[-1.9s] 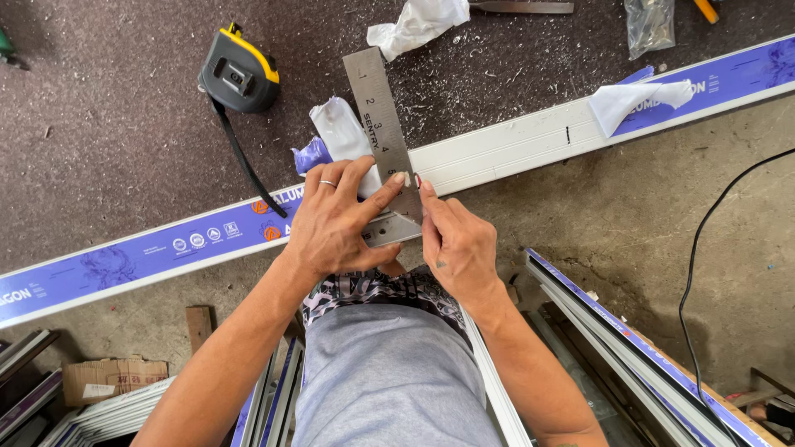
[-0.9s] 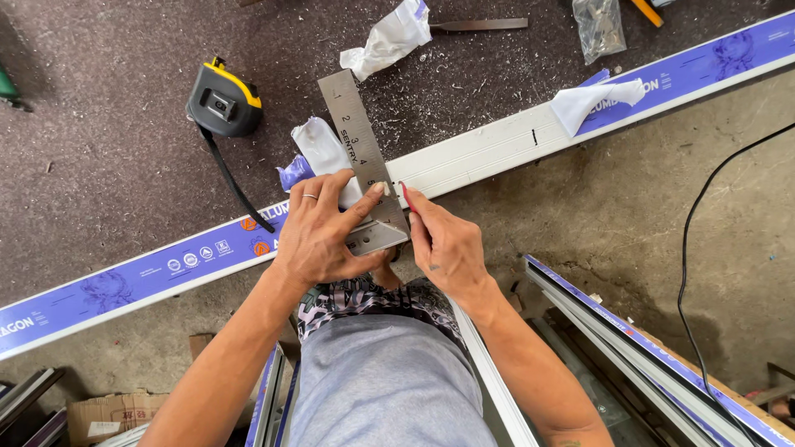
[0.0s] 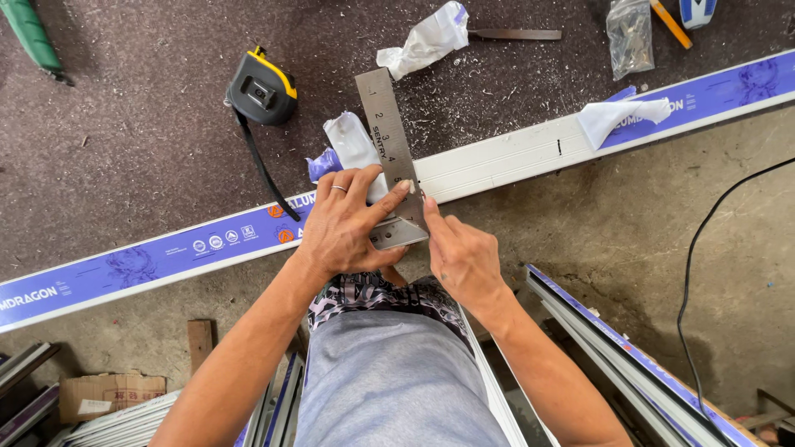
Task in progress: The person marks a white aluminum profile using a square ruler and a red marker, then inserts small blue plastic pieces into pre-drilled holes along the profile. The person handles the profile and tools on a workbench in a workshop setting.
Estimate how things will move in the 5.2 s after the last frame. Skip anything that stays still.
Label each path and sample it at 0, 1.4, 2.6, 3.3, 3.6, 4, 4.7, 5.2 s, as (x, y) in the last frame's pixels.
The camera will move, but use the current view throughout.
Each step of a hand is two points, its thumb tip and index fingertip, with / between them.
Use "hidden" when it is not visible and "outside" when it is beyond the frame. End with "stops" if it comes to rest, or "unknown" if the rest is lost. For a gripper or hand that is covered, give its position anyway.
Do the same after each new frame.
red scoring knife: (424, 199) (422, 189) (430, 185) (422, 182) (421, 182) (423, 200) (432, 190) (421, 184)
right hand: (433, 231)/(428, 195) (432, 221)/(426, 185) (437, 212)/(435, 180) (430, 212)/(429, 176) (430, 218)/(426, 178) (433, 232)/(426, 198) (437, 212)/(438, 182) (430, 212)/(428, 179)

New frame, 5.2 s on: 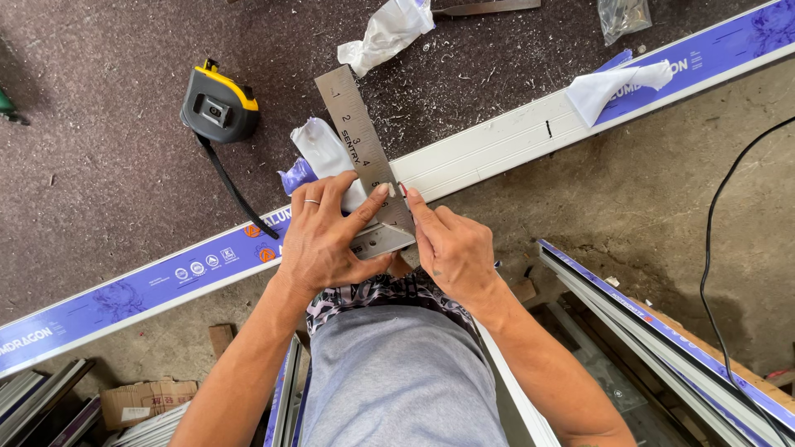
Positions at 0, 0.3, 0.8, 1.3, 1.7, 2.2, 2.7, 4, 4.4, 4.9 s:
steel try square: (364, 158) (367, 157) (368, 165) (355, 164) (286, 120) outside (335, 21) stops
red scoring knife: (404, 191) (402, 193) (405, 208) (438, 203) (479, 287) (543, 292) (638, 192) (694, 43) (665, 59) (643, 51)
left hand: (387, 258)/(385, 187) (385, 259)/(385, 188) (386, 260)/(382, 193) (389, 275)/(373, 207) (364, 231)/(328, 177) (457, 92)/(444, 31) (577, 211)/(570, 150) (497, 219)/(479, 223) (529, 221)/(479, 234) (633, 159)/(580, 152)
right hand: (419, 219)/(410, 187) (419, 223)/(408, 188) (421, 235)/(410, 205) (437, 211)/(444, 185) (479, 291)/(480, 287) (538, 297)/(540, 290) (634, 196)/(640, 183) (686, 33)/(665, 33) (655, 62)/(637, 51) (640, 54)/(624, 40)

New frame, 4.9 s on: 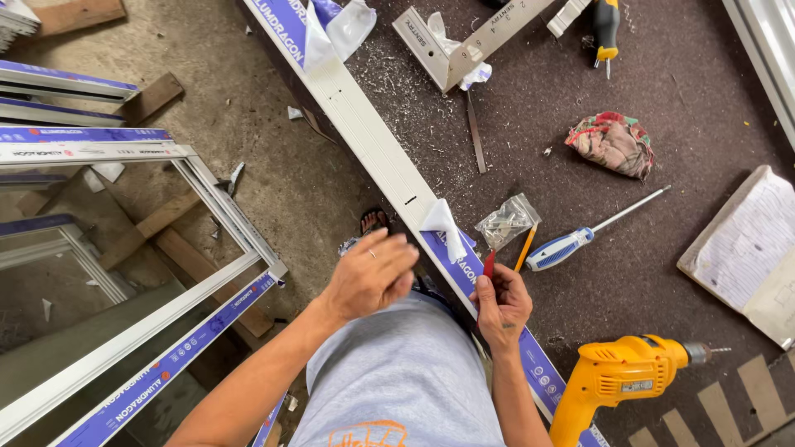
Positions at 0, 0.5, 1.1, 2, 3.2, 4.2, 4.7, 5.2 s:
red scoring knife: (486, 279) (494, 287) (354, 126) (330, 105) (325, 106) (346, 151) (379, 198) (387, 170)
left hand: (422, 277)/(418, 242) (330, 206)/(296, 174) (307, 29)/(240, 24) (304, 24)/(244, 21) (305, 28)/(252, 26) (310, 42)/(305, 57) unknown
right hand: (484, 276)/(489, 265) (497, 269)/(502, 250) (350, 130)/(346, 106) (336, 115)/(326, 98) (333, 116)/(325, 106) (359, 164)/(345, 150) (390, 212)/(377, 199) (389, 181)/(391, 149)

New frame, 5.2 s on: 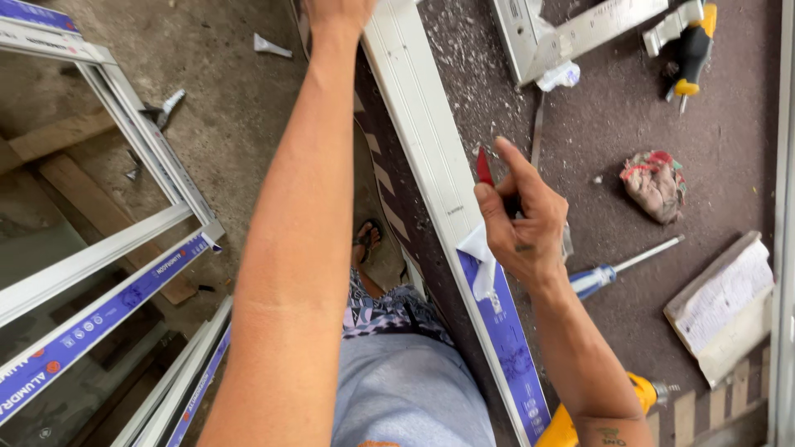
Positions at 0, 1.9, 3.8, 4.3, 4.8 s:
red scoring knife: (487, 176) hidden hidden (563, 283) (518, 284)
right hand: (486, 191)/(503, 153) (416, 69)/(392, 61) (464, 243)/(458, 215) (564, 267)/(573, 244) (528, 270)/(534, 252)

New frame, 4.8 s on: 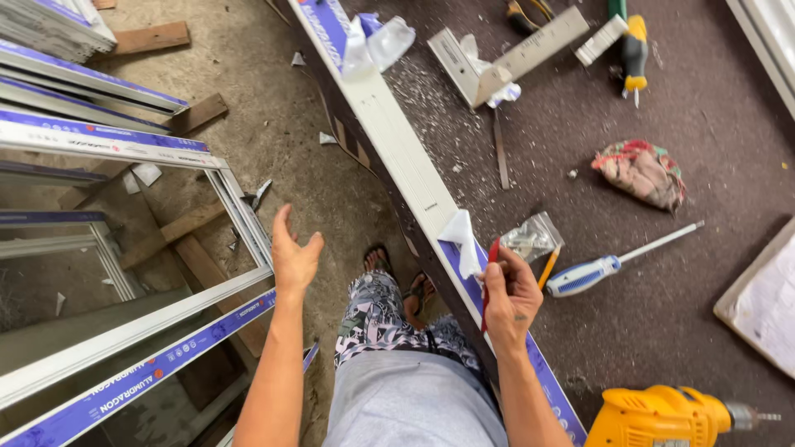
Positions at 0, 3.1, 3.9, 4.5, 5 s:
red scoring knife: (489, 279) hidden (571, 327) (544, 329) (591, 281)
crumpled purple and white film scrap: (499, 89) (499, 89) (499, 89) (542, 122) (573, 228)
left hand: (320, 224)/(293, 198) (363, 51)/(320, 45) (361, 19)/outside (574, 108)/(566, 106) (575, 181)/(575, 184)
right hand: (494, 265)/(500, 248) (446, 235)/(423, 206) (571, 316)/(573, 300) (536, 332)/(549, 321) (603, 284)/(622, 273)

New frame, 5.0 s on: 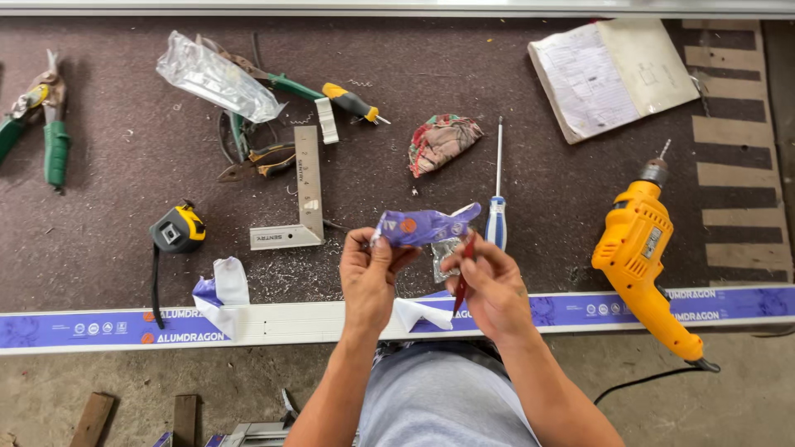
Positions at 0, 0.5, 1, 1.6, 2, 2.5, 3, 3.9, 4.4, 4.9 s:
red scoring knife: (463, 273) (520, 246) (599, 231) (523, 238) (508, 280) (503, 286) (504, 289) (520, 284) (524, 243) hidden
crumpled purple and white film scrap: (426, 225) (468, 246) (494, 255) (538, 291) (519, 250) (518, 241) (502, 260) (520, 256) (530, 265) (533, 263)
left hand: (379, 235)/(382, 232) (457, 258)/(456, 253) (484, 256)/(487, 245) (533, 257)/(537, 242) (526, 254)/(527, 239) (516, 251)/(516, 235) (510, 257)/(510, 240) (527, 260)/(528, 250) (557, 280)/(555, 254) (532, 263)/(538, 248)
right hand: (471, 263)/(469, 245) (515, 235)/(515, 222) (595, 224)/(606, 209) (555, 256)/(533, 243) (547, 262)/(540, 249) (570, 261)/(582, 227) (529, 277)/(531, 250) (541, 277)/(547, 252) (542, 284)/(544, 265) (600, 256)/(595, 248)

